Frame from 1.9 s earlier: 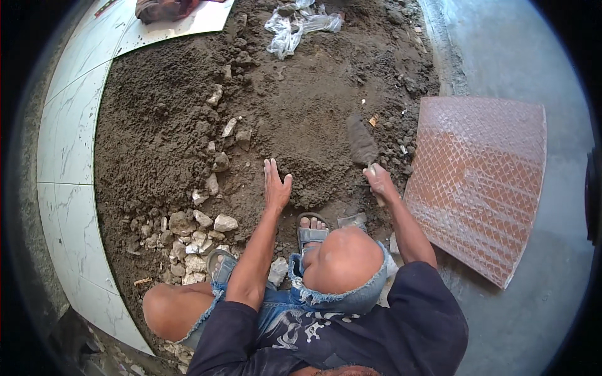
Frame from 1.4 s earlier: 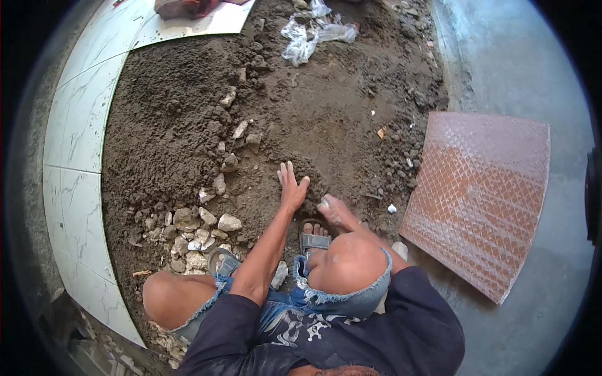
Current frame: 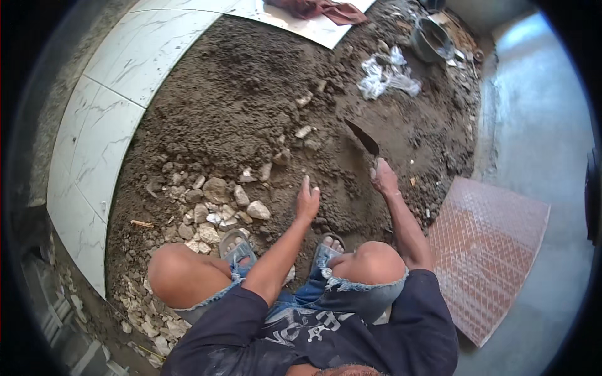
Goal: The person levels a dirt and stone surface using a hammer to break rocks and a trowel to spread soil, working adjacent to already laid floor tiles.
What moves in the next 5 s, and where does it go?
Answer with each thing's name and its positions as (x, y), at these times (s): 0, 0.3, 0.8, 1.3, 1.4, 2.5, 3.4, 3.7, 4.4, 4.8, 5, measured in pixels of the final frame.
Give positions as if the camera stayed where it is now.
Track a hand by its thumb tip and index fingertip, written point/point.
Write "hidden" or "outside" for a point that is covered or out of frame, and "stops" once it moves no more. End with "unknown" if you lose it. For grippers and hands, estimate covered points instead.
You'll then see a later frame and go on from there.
pointed steel trowel with wooden handle: (368, 144) (344, 193) (378, 206) (342, 222) (339, 221) (383, 185) (375, 248) (357, 229) (367, 255) (379, 268) (371, 256)
hammer with wooden handle: (368, 258) (368, 258) (368, 258) (368, 258) (368, 258) (368, 258) (368, 258) (368, 258) (369, 271) (385, 276) (383, 273)
left hand: (317, 188)/(306, 176) (312, 198)/(303, 181) (323, 205)/(314, 188) (336, 207)/(326, 189) (337, 206)/(326, 188) (317, 195)/(311, 183) (317, 204)/(313, 189) unknown
right hand: (371, 170)/(377, 166) (368, 210)/(367, 204) (372, 229)/(377, 227) (345, 236)/(349, 236) (341, 235)/(345, 235) (377, 214)/(384, 210) (356, 260)/(357, 264) (347, 249)/(349, 253) (361, 278)/(371, 276) (365, 279)/(372, 282) (353, 273)/(360, 275)

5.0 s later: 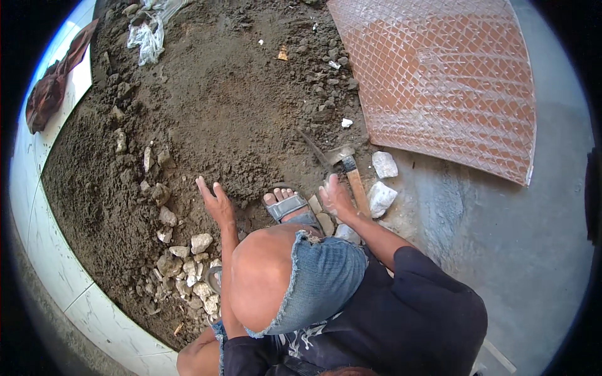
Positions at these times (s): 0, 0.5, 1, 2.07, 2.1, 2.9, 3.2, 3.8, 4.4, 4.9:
pointed steel trowel with wooden handle: (320, 156) (284, 155) (264, 185) (269, 169) (265, 183) (243, 83) (218, 141) (264, 95) (255, 150) (187, 166)
left hand: (214, 185)/(198, 178) (207, 184)/(198, 178) (181, 183)/(176, 179) (215, 205)/(212, 205) (207, 208)/(204, 208) (210, 178)/(187, 172) (216, 183)/(191, 175) (212, 166)/(187, 158) (240, 148)/(212, 146) (253, 148)/(226, 148)
right hand: (321, 189)/(330, 182) (299, 179)/(307, 174) (292, 175)/(291, 162) (286, 159)/(285, 148) (284, 173)/(281, 162) (260, 106)/(268, 97) (250, 142)/(251, 133) (273, 119)/(278, 120) (267, 169)/(274, 172) (272, 177)/(279, 181)

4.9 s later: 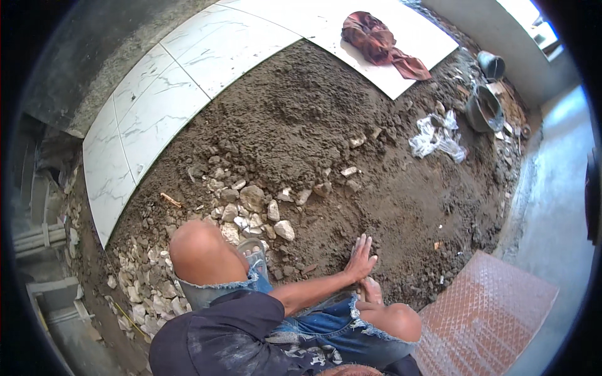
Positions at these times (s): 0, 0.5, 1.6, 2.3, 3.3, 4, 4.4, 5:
pointed steel trowel with wooden handle: (358, 213) (339, 153) (385, 249) (361, 228) (259, 123) (261, 101) (203, 136) (190, 170)
left hand: (375, 257)/(368, 236) (299, 157)/(283, 151) (347, 238)/(348, 221) (327, 210)/(327, 206) (226, 150)/(227, 147) (198, 179)/(195, 172) (212, 183)/(206, 175) (189, 194)/(186, 192)
right hand: (362, 279)/(358, 284) (344, 188)/(349, 188) (375, 270)/(374, 275) (364, 248)/(365, 254) (268, 145)/(277, 141) (265, 124)/(270, 126) (220, 149)/(224, 144) (210, 172)/(210, 166)

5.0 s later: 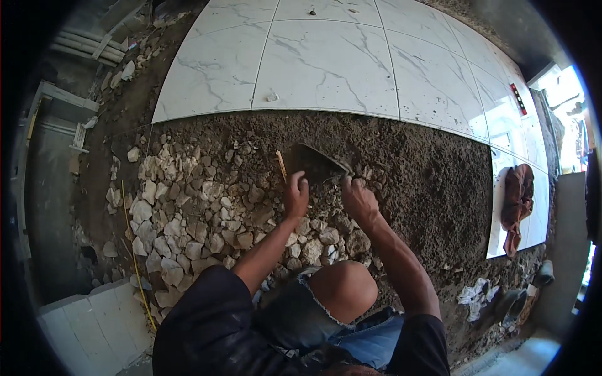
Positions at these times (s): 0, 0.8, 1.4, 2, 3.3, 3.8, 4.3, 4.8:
pointed steel trowel with wooden handle: (330, 163) (234, 137) (252, 138) (280, 134) (386, 151) (410, 152) (393, 155) (402, 179)
left hand: (306, 179)/(303, 170) (273, 164)/(266, 152) (281, 167)/(272, 149) (278, 165)/(267, 149) stops
right hand: (349, 190)/(352, 180) (255, 148)/(254, 157) (278, 152)/(276, 157) (301, 145)/(298, 152) (390, 167)/(384, 169) (412, 171)/(406, 174) (402, 174)/(395, 180) (415, 204)/(414, 210)

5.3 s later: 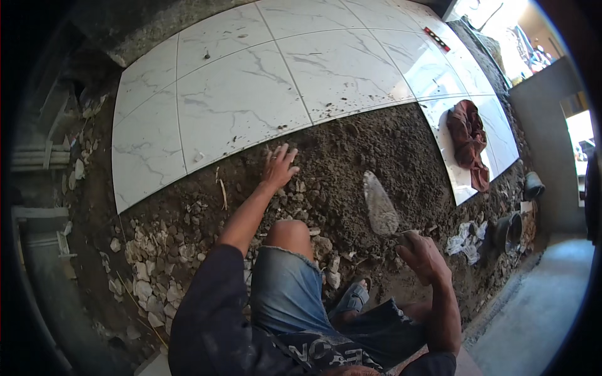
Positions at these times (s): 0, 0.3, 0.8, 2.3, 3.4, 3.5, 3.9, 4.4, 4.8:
pointed steel trowel with wooden handle: (383, 212) (393, 237) (403, 215) (357, 165) (339, 179) (337, 166) (344, 140) (363, 138) (359, 117)
left hand: (290, 166)/(289, 152) (262, 162)/(265, 152) (256, 166)/(257, 159) (264, 245)/(252, 222) (272, 244)/(262, 221) (267, 244)/(258, 221) (262, 244)/(253, 222) (273, 242)/(260, 220) (268, 243)/(256, 220)
right hand: (401, 250)/(409, 245) (408, 269)/(413, 263) (415, 254)/(421, 244) (361, 178)/(359, 184) (356, 194)/(359, 189) (354, 184)/(360, 179) (359, 156)/(357, 159) (372, 152)/(375, 155) (376, 134)/(377, 133)

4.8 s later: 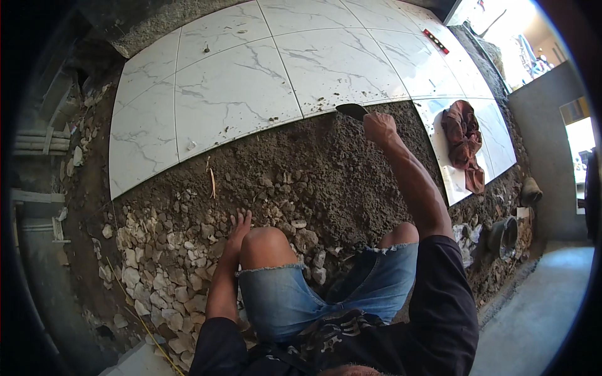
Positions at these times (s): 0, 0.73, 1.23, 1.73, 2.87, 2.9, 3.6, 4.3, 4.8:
pointed steel trowel with wooden handle: (356, 112) (356, 137) (287, 206) (318, 202) (420, 173) (418, 176) (378, 172) (397, 242) (393, 173)
left hand: (259, 233)/(249, 210) (264, 234)/(253, 212) (246, 240)/(242, 216) (258, 235)/(252, 212) (242, 227)/(232, 200) (241, 223)/(229, 196) (357, 298)/(375, 263) (306, 293)/(328, 264) (298, 306)/(319, 274)
right hand: (371, 129)/(372, 128) (379, 153)/(380, 151) (313, 210)/(307, 218) (342, 210)/(331, 216) (423, 200)/(427, 199) (421, 201)/(425, 199) (390, 196)/(393, 191) (406, 264)/(409, 259) (407, 187)/(403, 194)

